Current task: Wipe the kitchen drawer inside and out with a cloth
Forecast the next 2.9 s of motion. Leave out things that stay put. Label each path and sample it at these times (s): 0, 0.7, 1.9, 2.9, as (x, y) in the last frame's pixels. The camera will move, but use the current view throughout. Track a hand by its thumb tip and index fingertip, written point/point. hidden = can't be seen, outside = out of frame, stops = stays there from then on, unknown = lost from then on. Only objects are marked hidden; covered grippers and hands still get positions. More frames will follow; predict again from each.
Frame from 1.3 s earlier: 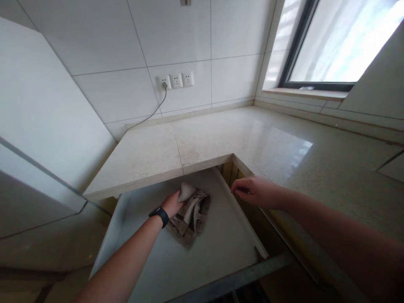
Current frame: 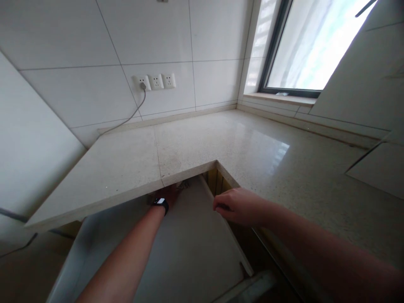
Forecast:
beige cleaning cloth: (168, 192) (184, 187) (212, 244) (192, 210)
left hand: (182, 190)/(177, 179) (197, 186)/(194, 179) (227, 262)/(231, 245) (206, 217)/(209, 209)

